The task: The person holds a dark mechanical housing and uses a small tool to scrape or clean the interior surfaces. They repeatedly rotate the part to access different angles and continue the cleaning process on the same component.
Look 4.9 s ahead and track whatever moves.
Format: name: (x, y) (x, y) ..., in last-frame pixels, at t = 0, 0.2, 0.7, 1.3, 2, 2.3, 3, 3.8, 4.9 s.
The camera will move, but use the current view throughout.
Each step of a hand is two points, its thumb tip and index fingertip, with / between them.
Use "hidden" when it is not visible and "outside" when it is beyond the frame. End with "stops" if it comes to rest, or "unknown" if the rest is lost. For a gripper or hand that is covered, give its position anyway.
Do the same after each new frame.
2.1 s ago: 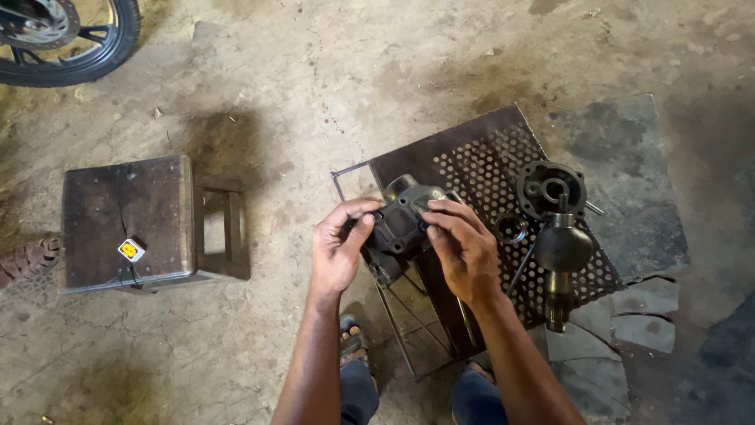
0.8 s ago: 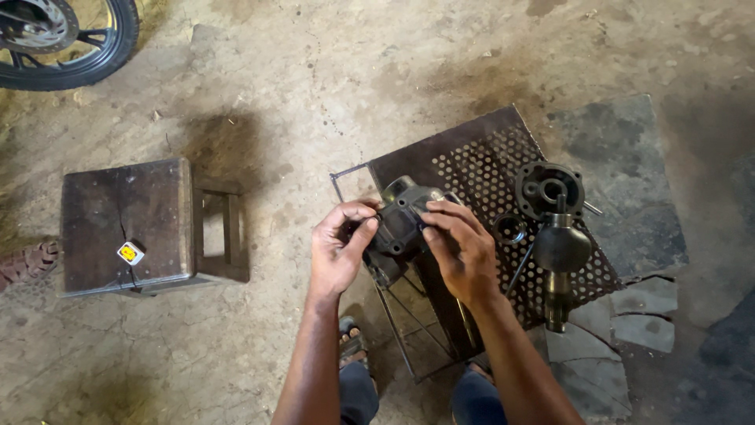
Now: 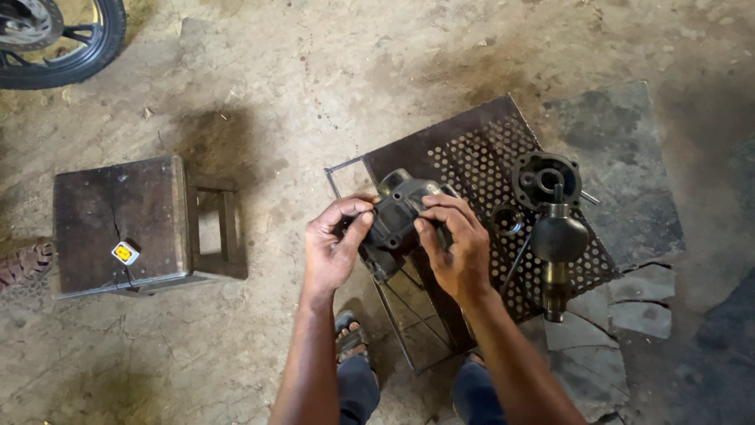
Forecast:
small dark bolt: hidden hidden hidden (436, 225) (395, 240) (389, 243) (394, 237) stops
left hand: (369, 216)/(370, 208) (368, 217)/(369, 208) (369, 217)/(371, 210) (372, 218)/(373, 207) (376, 225)/(372, 205) (378, 239)/(377, 213) (401, 252)/(390, 228) stops
right hand: (420, 221)/(428, 215) (444, 213)/(440, 208) (475, 236)/(468, 222) (444, 228)/(439, 222) (400, 245)/(397, 232) (391, 247)/(407, 234) (429, 231)/(427, 212) stops

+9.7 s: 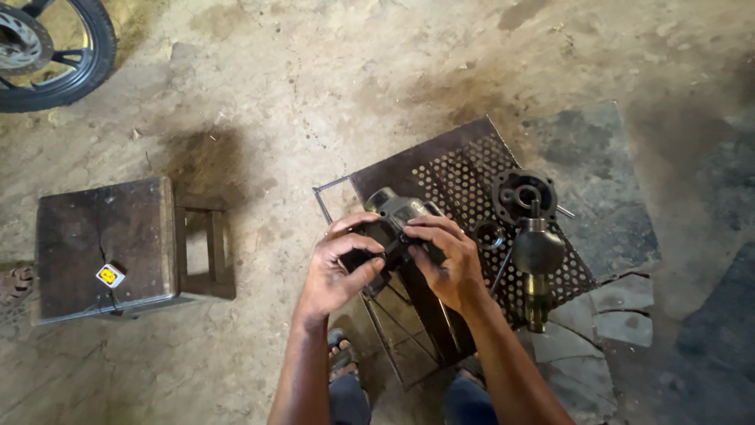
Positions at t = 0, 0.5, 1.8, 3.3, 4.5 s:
dark metal housing: (389, 234) (391, 232) (398, 239) (399, 238) (416, 251)
small dark bolt: (381, 255) (382, 255) (391, 272) stops
left hand: (379, 265)/(377, 250) (384, 264)/(380, 249) (384, 285)/(376, 212) (389, 275)/(371, 211) (400, 285)/(386, 236)
right hand: (414, 249)/(408, 230) (413, 249)/(408, 229) (447, 231)/(448, 221) (485, 308)/(490, 314) (526, 284)/(531, 281)

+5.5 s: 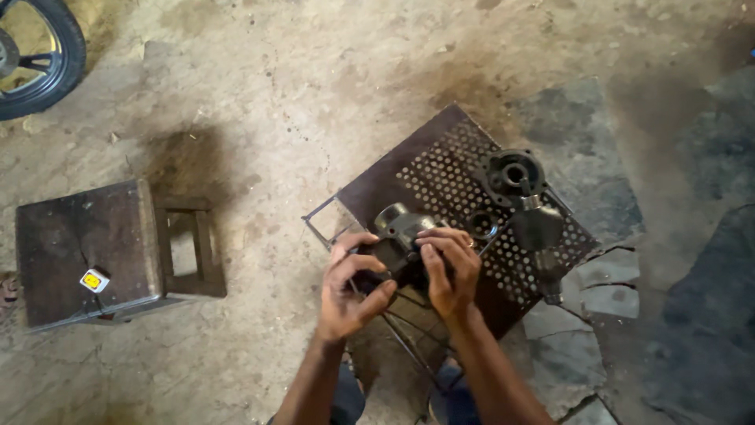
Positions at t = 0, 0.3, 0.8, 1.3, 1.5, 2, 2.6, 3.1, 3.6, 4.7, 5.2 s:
right hand: (429, 244)/(422, 241) (429, 244)/(420, 241) (425, 245)/(416, 241) (426, 244)/(417, 240) (425, 245)/(416, 241) (426, 245)/(416, 241) (425, 244)/(416, 241) (416, 262)/(417, 248) stops

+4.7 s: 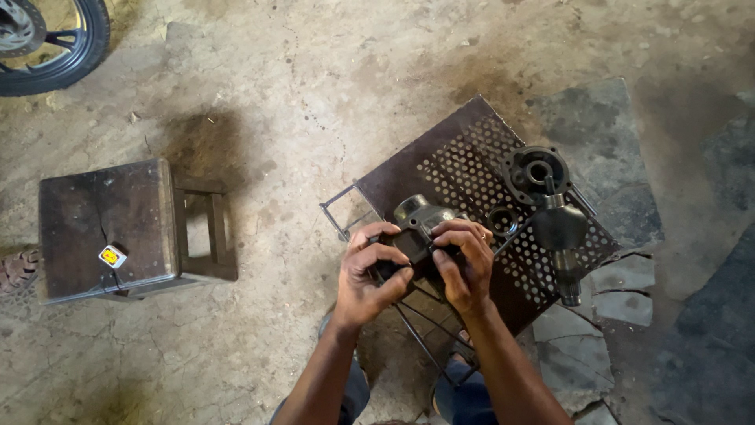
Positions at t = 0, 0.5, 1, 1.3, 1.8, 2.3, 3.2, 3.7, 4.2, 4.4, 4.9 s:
small dark bolt: hidden hidden hidden hidden hidden hidden (439, 212) (421, 217) (417, 218) stops
left hand: (406, 274)/(402, 262) (407, 274)/(404, 260) (402, 272)/(404, 261) (407, 274)/(402, 260) (402, 272)/(406, 261) (404, 274)/(407, 259) (403, 273)/(407, 260) (399, 267)/(393, 234) (389, 248)/(391, 227) stops
right hand: (440, 253)/(440, 243) (439, 253)/(439, 241) (439, 253)/(438, 242) (491, 222)/(491, 218) (481, 238)/(482, 222) (486, 228)/(484, 221) (451, 216)/(447, 204) (431, 220)/(429, 206) (422, 222)/(423, 208) (423, 224)/(422, 210) (416, 227)/(424, 206)

